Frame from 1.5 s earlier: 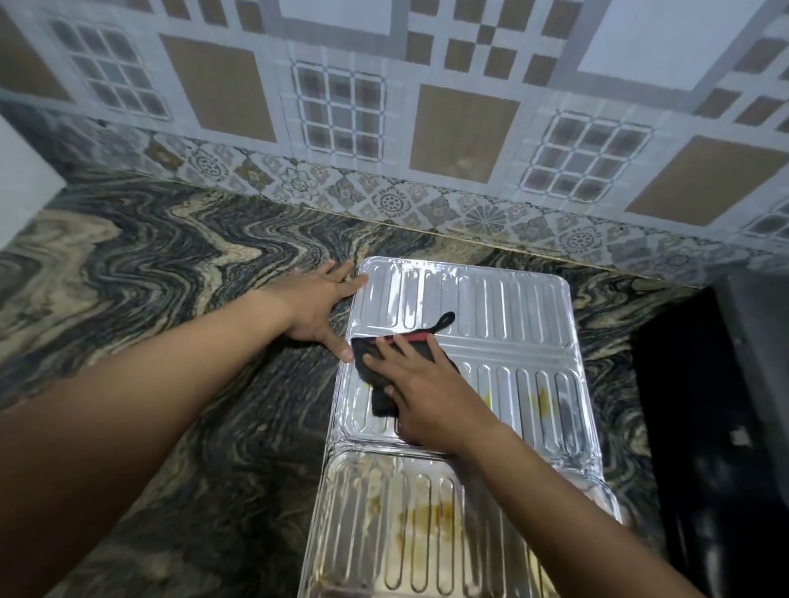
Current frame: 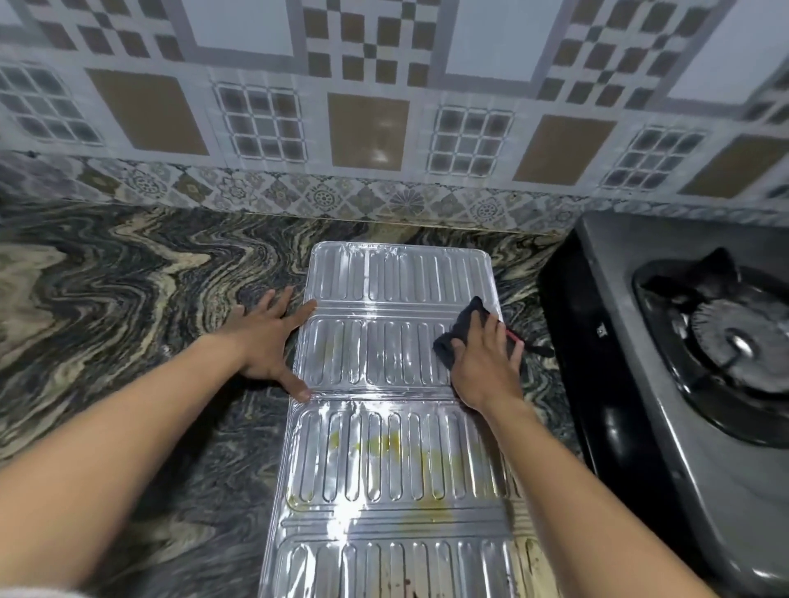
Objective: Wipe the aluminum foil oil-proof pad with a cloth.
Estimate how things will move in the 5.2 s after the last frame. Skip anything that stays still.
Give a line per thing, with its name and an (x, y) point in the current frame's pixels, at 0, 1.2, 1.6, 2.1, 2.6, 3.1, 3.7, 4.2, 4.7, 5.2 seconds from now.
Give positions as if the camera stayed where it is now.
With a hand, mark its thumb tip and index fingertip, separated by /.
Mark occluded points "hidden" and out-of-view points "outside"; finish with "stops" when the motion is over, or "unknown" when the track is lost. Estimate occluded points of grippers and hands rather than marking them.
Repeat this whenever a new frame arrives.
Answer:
black cloth with red trim and loop: (466, 338) (355, 354) (465, 356) (465, 346) (359, 384) (437, 404) (393, 425) (419, 454) (474, 449) (400, 465)
ribbed aluminum foil oil-proof pad: (401, 401) (408, 401) (405, 400) (401, 399) (413, 403) (405, 396) (415, 396) (413, 396) (413, 409) (413, 411)
left hand: (311, 402)/(312, 296) (309, 401)/(311, 297) (312, 402)/(312, 297) (286, 468)/(302, 345) (289, 478)/(304, 348) (288, 461)/(304, 344) (292, 460)/(312, 369) (292, 460)/(311, 367) (312, 514)/(307, 393) (283, 580)/(311, 407)
right hand: (461, 339)/(480, 311) (356, 384)/(333, 330) (446, 357)/(477, 321) (443, 344)/(453, 312) (338, 404)/(331, 361) (421, 422)/(425, 372) (366, 448)/(373, 393) (402, 479)/(399, 424) (456, 464)/(464, 412) (378, 496)/(368, 437)

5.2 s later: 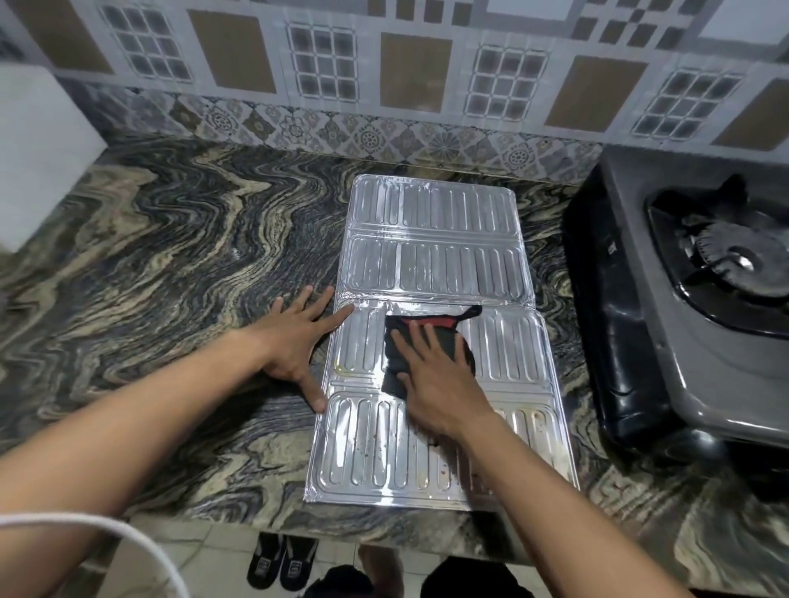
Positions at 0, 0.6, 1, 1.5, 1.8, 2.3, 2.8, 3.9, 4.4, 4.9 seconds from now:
black cloth with red trim and loop: (422, 349) (384, 360) (385, 355) (367, 376) (395, 368) (455, 367) (503, 372) (401, 430) (518, 438) (472, 429)
left hand: (322, 414)/(351, 301) (323, 412)/(346, 298) (324, 413)/(347, 298) (325, 413)/(348, 297) (325, 413)/(349, 297) (326, 415)/(349, 298) (327, 416)/(349, 299) (323, 474)/(346, 348) (323, 473)/(348, 347) (310, 486)/(342, 356)
right hand: (402, 370)/(397, 325) (385, 399)/(351, 349) (384, 391)/(358, 337) (352, 408)/(336, 365) (363, 395)/(366, 343) (416, 379)/(424, 338) (477, 374)/(491, 336) (363, 437)/(376, 389) (488, 435)/(505, 393) (439, 423)/(449, 382)

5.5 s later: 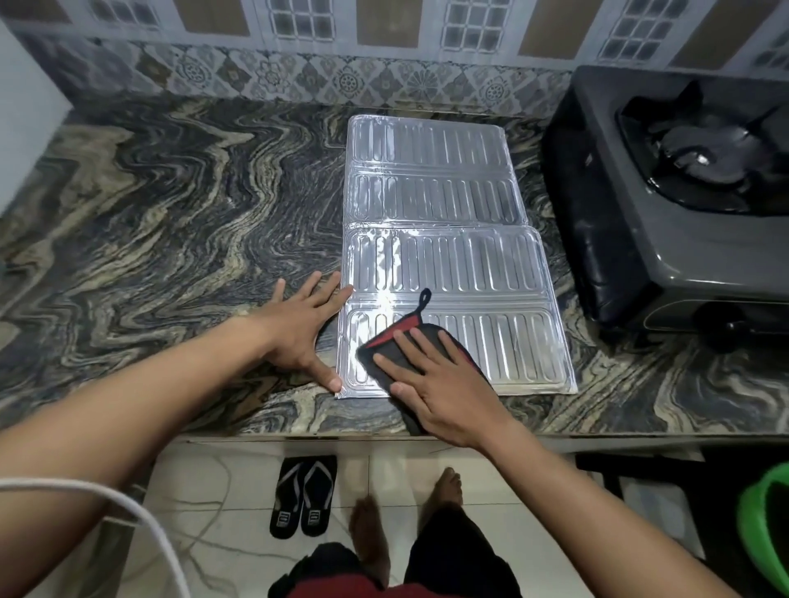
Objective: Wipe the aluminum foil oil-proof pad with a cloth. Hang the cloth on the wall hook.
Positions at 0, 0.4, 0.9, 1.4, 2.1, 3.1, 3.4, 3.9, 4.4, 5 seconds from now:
black cloth with red trim and loop: (407, 361) (524, 340) (408, 369) (496, 353) (507, 362) outside outside outside outside outside
ribbed aluminum foil oil-proof pad: (438, 227) (436, 227) (431, 226) (419, 228) (409, 213) stops
left hand: (341, 392)/(350, 282) (341, 392)/(350, 283) (343, 393)/(350, 282) (354, 381)/(361, 280) (503, 350)/(506, 345) outside outside outside outside outside
right hand: (396, 383)/(379, 351) (504, 339)/(507, 307) (392, 387)/(382, 351) (508, 357)/(508, 304) (546, 325)/(555, 321) outside outside outside outside outside

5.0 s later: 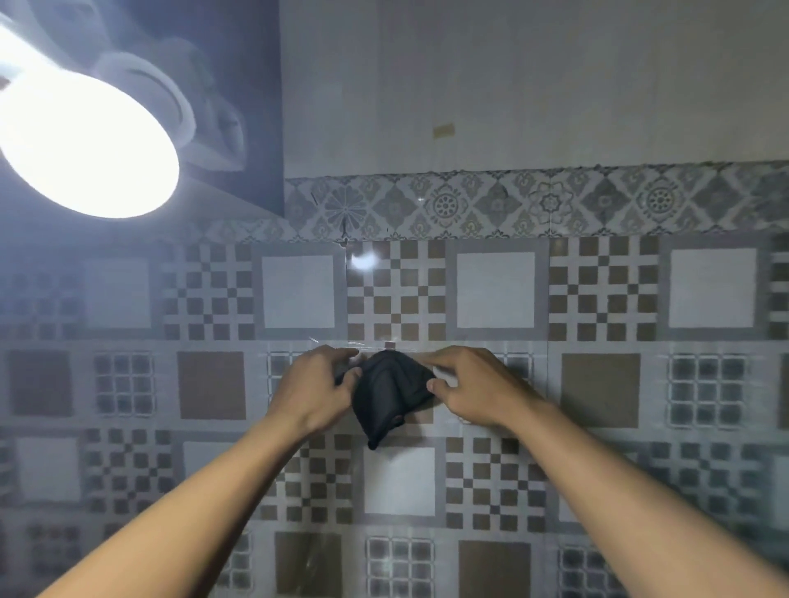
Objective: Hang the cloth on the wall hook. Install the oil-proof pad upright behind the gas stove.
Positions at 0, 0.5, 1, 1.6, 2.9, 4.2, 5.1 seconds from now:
ribbed aluminum foil oil-proof pad: outside outside outside outside outside outside (509, 558)
left hand: (360, 367)/(359, 349) (298, 560)/(269, 521) outside outside outside outside outside/(462, 573)
right hand: (430, 377)/(417, 360) (366, 534)/(371, 474) outside outside outside (399, 556)/(336, 545) (554, 506)/(498, 490)

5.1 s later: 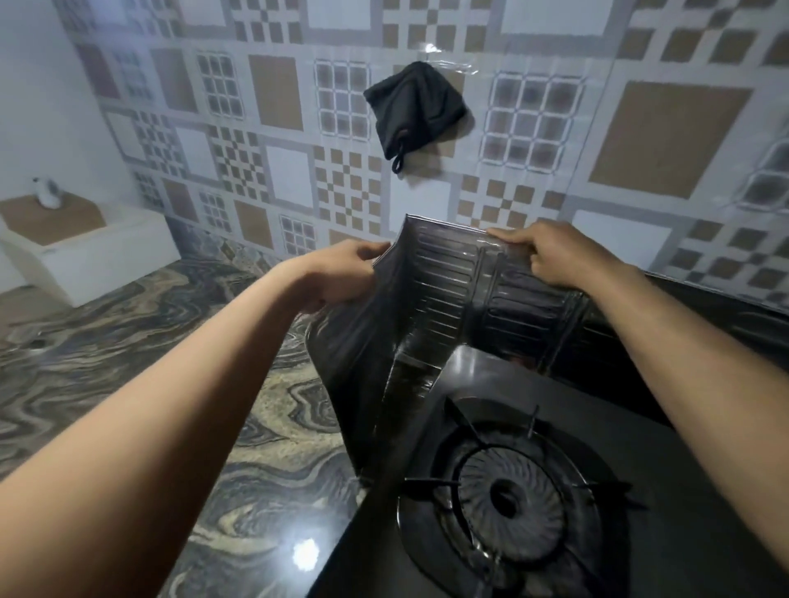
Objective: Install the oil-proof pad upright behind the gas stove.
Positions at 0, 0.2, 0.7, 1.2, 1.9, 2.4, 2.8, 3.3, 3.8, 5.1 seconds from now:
ribbed aluminum foil oil-proof pad: (512, 308) (532, 317) (576, 334) (594, 333) (606, 326) (610, 326) (607, 337) (598, 329) (590, 319) (615, 334)
left hand: (385, 284)/(403, 248) (419, 284)/(424, 249) (427, 302)/(438, 246) (449, 294)/(460, 259) (443, 290)/(472, 239) (450, 307)/(464, 247) (449, 311)/(454, 258) (440, 299)/(444, 281) (423, 316)/(428, 292) (445, 295)/(454, 244)
right hand: (538, 253)/(488, 226) (524, 265)/(489, 226) (572, 270)/(535, 234) (608, 291)/(575, 253) (648, 308)/(593, 269) (620, 335)/(617, 268) (503, 267)/(483, 215) (457, 241)/(451, 235) (454, 287)/(455, 235) (518, 307)/(511, 251)

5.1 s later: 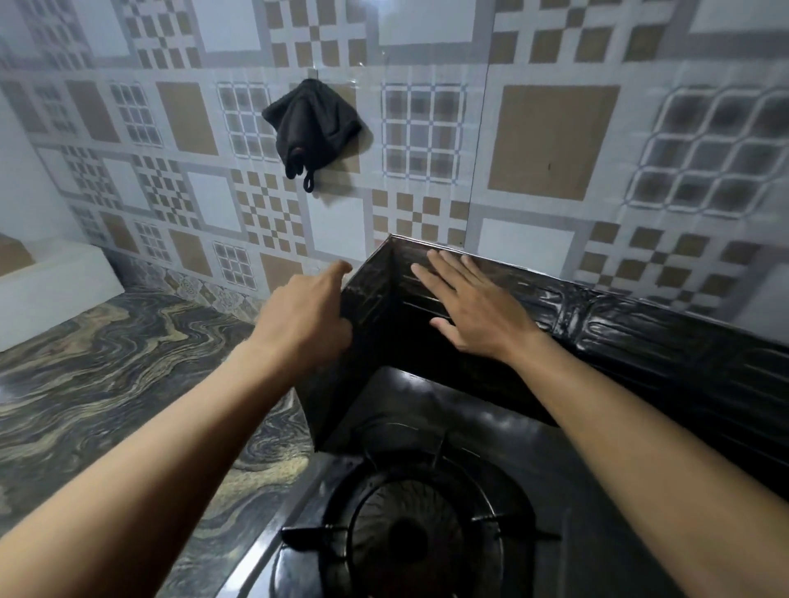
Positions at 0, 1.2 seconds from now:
ribbed aluminum foil oil-proof pad: (524, 345) (541, 339)
left hand: (339, 317)/(350, 262) (502, 339)/(507, 279)
right hand: (434, 322)/(420, 264) (587, 326)/(565, 282)

